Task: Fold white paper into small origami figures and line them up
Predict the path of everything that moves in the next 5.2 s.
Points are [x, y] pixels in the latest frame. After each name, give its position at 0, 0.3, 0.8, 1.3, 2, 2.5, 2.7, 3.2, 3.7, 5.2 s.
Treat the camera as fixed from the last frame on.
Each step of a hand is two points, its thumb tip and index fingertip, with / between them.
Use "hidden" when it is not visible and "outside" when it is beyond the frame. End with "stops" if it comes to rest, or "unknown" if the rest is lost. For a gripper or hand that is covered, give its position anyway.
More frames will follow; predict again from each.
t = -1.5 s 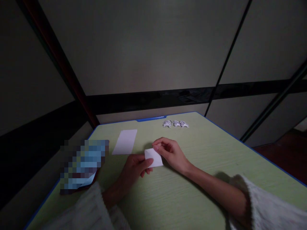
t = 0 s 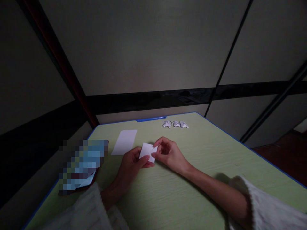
left hand: [152, 156]/[150, 153] [155, 161]/[153, 157] [153, 157]/[153, 155] [153, 158]/[153, 153] [152, 156]/[152, 153] [153, 157]/[154, 158] [149, 154]/[150, 154] [150, 154]/[150, 153] [150, 155]/[150, 155] [153, 157]/[152, 156]
right hand: [151, 157]/[154, 148] [152, 158]/[153, 152] [152, 155]/[149, 152] [152, 155]/[149, 152] [153, 160]/[151, 160] [152, 164]/[151, 164] [151, 161]/[153, 157] [153, 157]/[153, 157] [152, 159]/[153, 159] [150, 157]/[155, 158]

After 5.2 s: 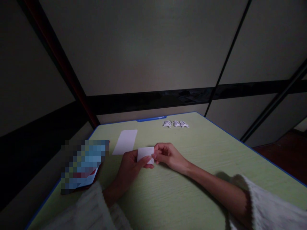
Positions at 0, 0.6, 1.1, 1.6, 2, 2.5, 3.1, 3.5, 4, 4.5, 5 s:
folded white origami paper: [146, 155] [149, 155] [147, 152] [146, 156] [147, 159] [147, 163] [150, 161] [150, 159] [149, 160] stops
left hand: [153, 157]/[153, 156] [153, 155]/[153, 156] [150, 153]/[151, 155] [147, 149]/[148, 158] [150, 154]/[148, 161] [152, 156]/[150, 162] [155, 162]/[154, 160] [154, 160]/[155, 159] [154, 157]/[154, 160] [152, 156]/[152, 161] [152, 157]/[152, 162]
right hand: [150, 156]/[155, 157] [149, 157]/[156, 159] [150, 157]/[155, 153] [151, 157]/[152, 160] [155, 158]/[153, 161] [154, 163]/[150, 162] [153, 156]/[155, 159] [151, 152]/[154, 155] [151, 154]/[154, 155] [151, 152]/[155, 154] [149, 155]/[154, 157]

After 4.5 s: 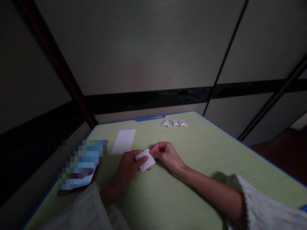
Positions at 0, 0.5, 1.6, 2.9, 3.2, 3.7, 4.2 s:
folded white origami paper: [146, 160] [146, 162] [151, 170] [151, 155] [152, 157] [148, 152] [146, 155]
left hand: [150, 156]/[150, 161] [150, 157]/[150, 162] [152, 160]/[155, 168] [152, 160]/[149, 162] [149, 156]/[147, 162] [146, 152]/[145, 159] [153, 159]/[150, 166]
right hand: [149, 152]/[153, 154] [147, 155]/[152, 157] [148, 156]/[155, 166] [150, 151]/[152, 149] [150, 152]/[151, 151] [149, 160]/[151, 146] [148, 157]/[154, 147]

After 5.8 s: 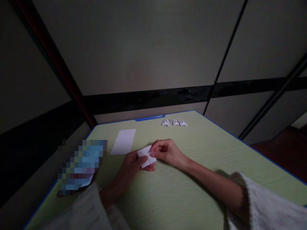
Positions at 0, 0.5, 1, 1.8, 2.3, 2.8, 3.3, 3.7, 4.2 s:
left hand: [150, 157]/[152, 157] [151, 156]/[152, 158] [151, 156]/[151, 158] [151, 156]/[152, 161] [149, 154]/[149, 157] [149, 154]/[149, 155] [150, 155]/[149, 157] [151, 157]/[150, 161] [154, 159]/[153, 164]
right hand: [149, 156]/[150, 154] [150, 155]/[152, 155] [149, 157]/[151, 155] [152, 157]/[155, 165] [152, 153]/[155, 153] [151, 156]/[153, 156] [152, 156]/[152, 154] [151, 160]/[153, 158] [149, 157]/[155, 160]

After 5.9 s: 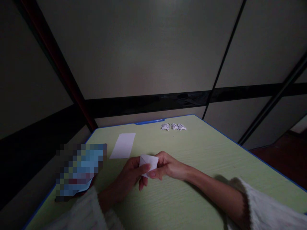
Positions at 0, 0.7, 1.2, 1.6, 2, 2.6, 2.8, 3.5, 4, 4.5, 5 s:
folded white origami paper: [149, 165] [148, 166] [147, 159] [147, 158] [147, 153] [147, 160] [147, 160] [146, 159] [148, 156] [149, 157] [151, 157]
left hand: [153, 165]/[150, 172] [152, 165]/[150, 172] [142, 153]/[144, 155] [144, 153]/[145, 153] [149, 158]/[149, 157] [150, 159]/[150, 158] [150, 160]/[150, 161] [148, 158]/[147, 161] [148, 160]/[144, 150] [143, 167]/[149, 161] [148, 169]/[155, 160]

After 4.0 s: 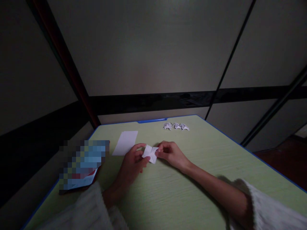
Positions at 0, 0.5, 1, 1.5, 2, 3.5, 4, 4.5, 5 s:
left hand: [151, 158]/[147, 148] [146, 164]/[152, 159] [151, 167]/[158, 159] [154, 169]/[160, 158] [154, 169]/[158, 158] [153, 168]/[157, 159] [153, 168]/[159, 157] [154, 167]/[159, 157] [152, 166]/[157, 159]
right hand: [154, 155]/[159, 156] [158, 155]/[159, 157] [159, 153]/[161, 150] [159, 155]/[157, 155] [159, 154]/[155, 155] [161, 155]/[158, 156] [161, 155]/[161, 157] [165, 153]/[157, 154] [166, 154]/[162, 158]

